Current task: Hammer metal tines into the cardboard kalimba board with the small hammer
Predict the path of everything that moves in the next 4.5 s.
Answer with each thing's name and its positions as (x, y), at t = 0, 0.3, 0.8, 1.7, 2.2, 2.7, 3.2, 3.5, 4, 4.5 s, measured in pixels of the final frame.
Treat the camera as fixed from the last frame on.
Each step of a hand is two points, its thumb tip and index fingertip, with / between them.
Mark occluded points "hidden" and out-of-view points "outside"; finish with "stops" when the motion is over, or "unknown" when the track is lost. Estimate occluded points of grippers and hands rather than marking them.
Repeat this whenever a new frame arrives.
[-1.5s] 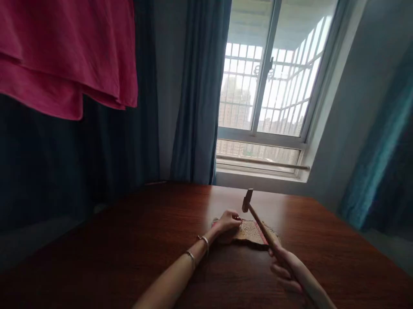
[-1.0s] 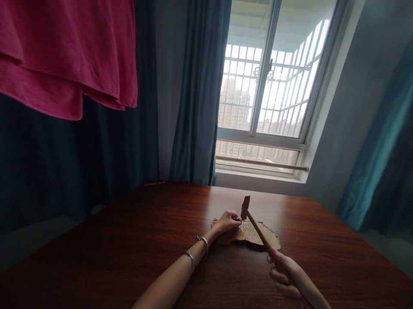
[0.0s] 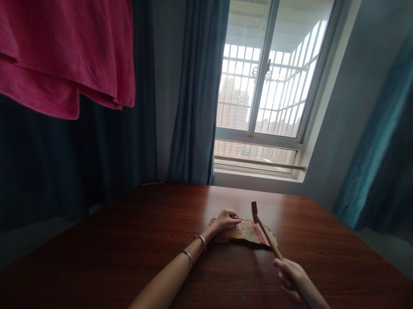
small wooden-handled hammer: (272, 245) (291, 250) (300, 256) (302, 261) stops
thin metal nail: hidden hidden hidden (201, 243) (213, 231) (224, 219) (240, 214) (241, 212) (243, 221) (242, 222)
left hand: (240, 221)/(239, 221) (230, 203)/(235, 212) (223, 194)/(228, 197) (201, 237)/(194, 239) (188, 238)/(190, 238) (225, 217)/(223, 219) (241, 211)/(240, 214) (241, 208)/(240, 209) (232, 200)/(237, 206) (238, 208)/(241, 211)
right hand: (273, 258)/(276, 269) (290, 263)/(292, 268) (303, 266)/(303, 269) (307, 273)/(306, 265) (307, 273)/(306, 264) (267, 234)/(261, 232) (243, 216)/(240, 216) (243, 211)/(241, 212) (244, 217)/(242, 218) (244, 219)/(242, 220)

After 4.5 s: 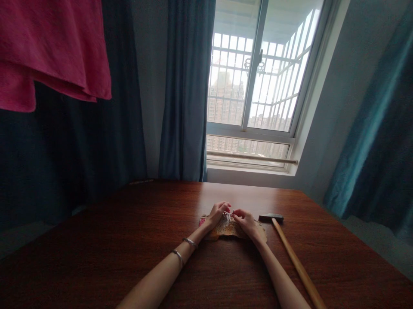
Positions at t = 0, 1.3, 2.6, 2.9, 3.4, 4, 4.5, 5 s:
small wooden-handled hammer: (290, 252) (290, 252) (290, 252) (289, 245) (261, 239) (258, 240) (254, 242) (258, 236)
left hand: (228, 204)/(231, 208) (233, 216)/(233, 215) stops
right hand: (234, 215)/(232, 216) (234, 219)/(231, 220) (295, 268)/(298, 275) (288, 254)/(290, 262) (265, 249)/(262, 254) (261, 253)/(257, 255) (259, 256)/(252, 252) (263, 253)/(257, 252)

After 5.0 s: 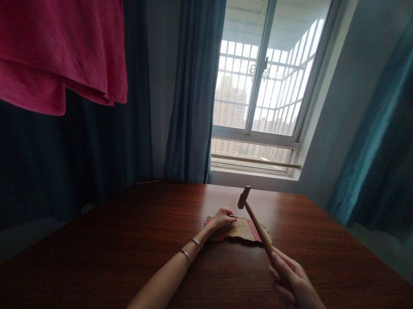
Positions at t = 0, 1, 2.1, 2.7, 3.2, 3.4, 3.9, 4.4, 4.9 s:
small wooden-handled hammer: (264, 239) (260, 245) (252, 241) (250, 244) (252, 241) (249, 243) (247, 242) (245, 245) (280, 249)
left hand: (237, 219)/(236, 220) (237, 220)/(236, 220) (232, 221)/(231, 220) (231, 222)/(231, 221) (227, 222)/(228, 219) (228, 223)/(228, 222) (228, 222)/(229, 222) (228, 222)/(228, 223) (223, 225)/(225, 216)
right hand: (270, 254)/(264, 253) (266, 255)/(259, 254) (257, 254)/(250, 248) (257, 257)/(249, 250) (257, 255)/(250, 246) (255, 255)/(247, 250) (253, 253)/(245, 247) (250, 259)/(242, 252) (280, 261)/(280, 249)

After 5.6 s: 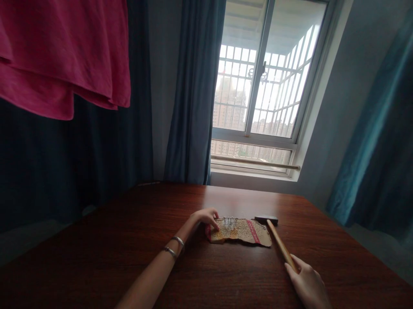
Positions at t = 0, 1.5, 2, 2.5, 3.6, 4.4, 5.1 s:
torn cardboard kalimba board: (239, 231) (234, 231) (235, 236) (234, 232) (234, 231) (283, 239) (320, 244)
right hand: (290, 263)/(288, 256) (242, 225)/(234, 218) (241, 230)/(235, 222) (242, 227)/(236, 230) (243, 218)/(235, 213) unknown

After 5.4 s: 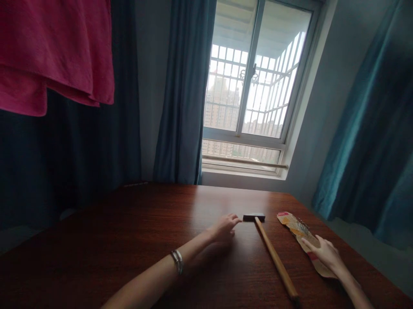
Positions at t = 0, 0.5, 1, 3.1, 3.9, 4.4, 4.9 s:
small wooden-handled hammer: (272, 251) (272, 250) (248, 235) (118, 244) (119, 240) stops
torn cardboard kalimba board: (302, 238) (301, 237) (290, 230) (177, 212) (182, 211) stops
left hand: (234, 232)/(241, 224) (268, 244)/(271, 245) (248, 233)/(250, 234) (111, 239)/(123, 235) (171, 208)/(173, 209) (172, 211)/(174, 211) (176, 212)/(178, 211)
right hand: (306, 240)/(313, 237) (303, 247)/(311, 239) (288, 239)/(297, 232) (185, 215)/(185, 212) (189, 209)/(189, 209) (186, 207)/(184, 207) (187, 206)/(183, 209)

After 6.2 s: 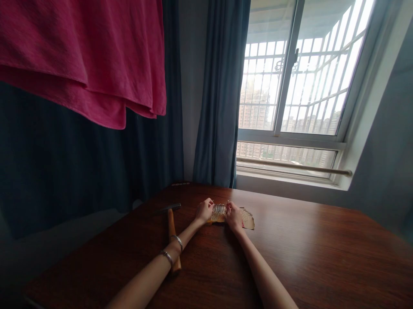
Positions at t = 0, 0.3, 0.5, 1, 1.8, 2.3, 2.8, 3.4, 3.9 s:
thin metal nail: (214, 206) (215, 209) (215, 214) (214, 235) stops
thin metal nail: (226, 208) (225, 209) (224, 214) (222, 234) stops
thin metal nail: hidden hidden hidden hidden hidden hidden (226, 207) (222, 232) (224, 234)
left hand: (213, 205)/(214, 206) (215, 211)/(215, 211) (213, 229)/(213, 228) (213, 238)/(209, 234) (218, 211)/(217, 210) (218, 209)/(218, 209) unknown
right hand: (228, 207)/(226, 208) (224, 210)/(225, 213) (225, 227)/(227, 227) (225, 241)/(232, 235) (223, 211)/(221, 207) (226, 210)/(223, 212) (227, 205)/(225, 206) (223, 238)/(224, 235) (226, 206)/(226, 204)

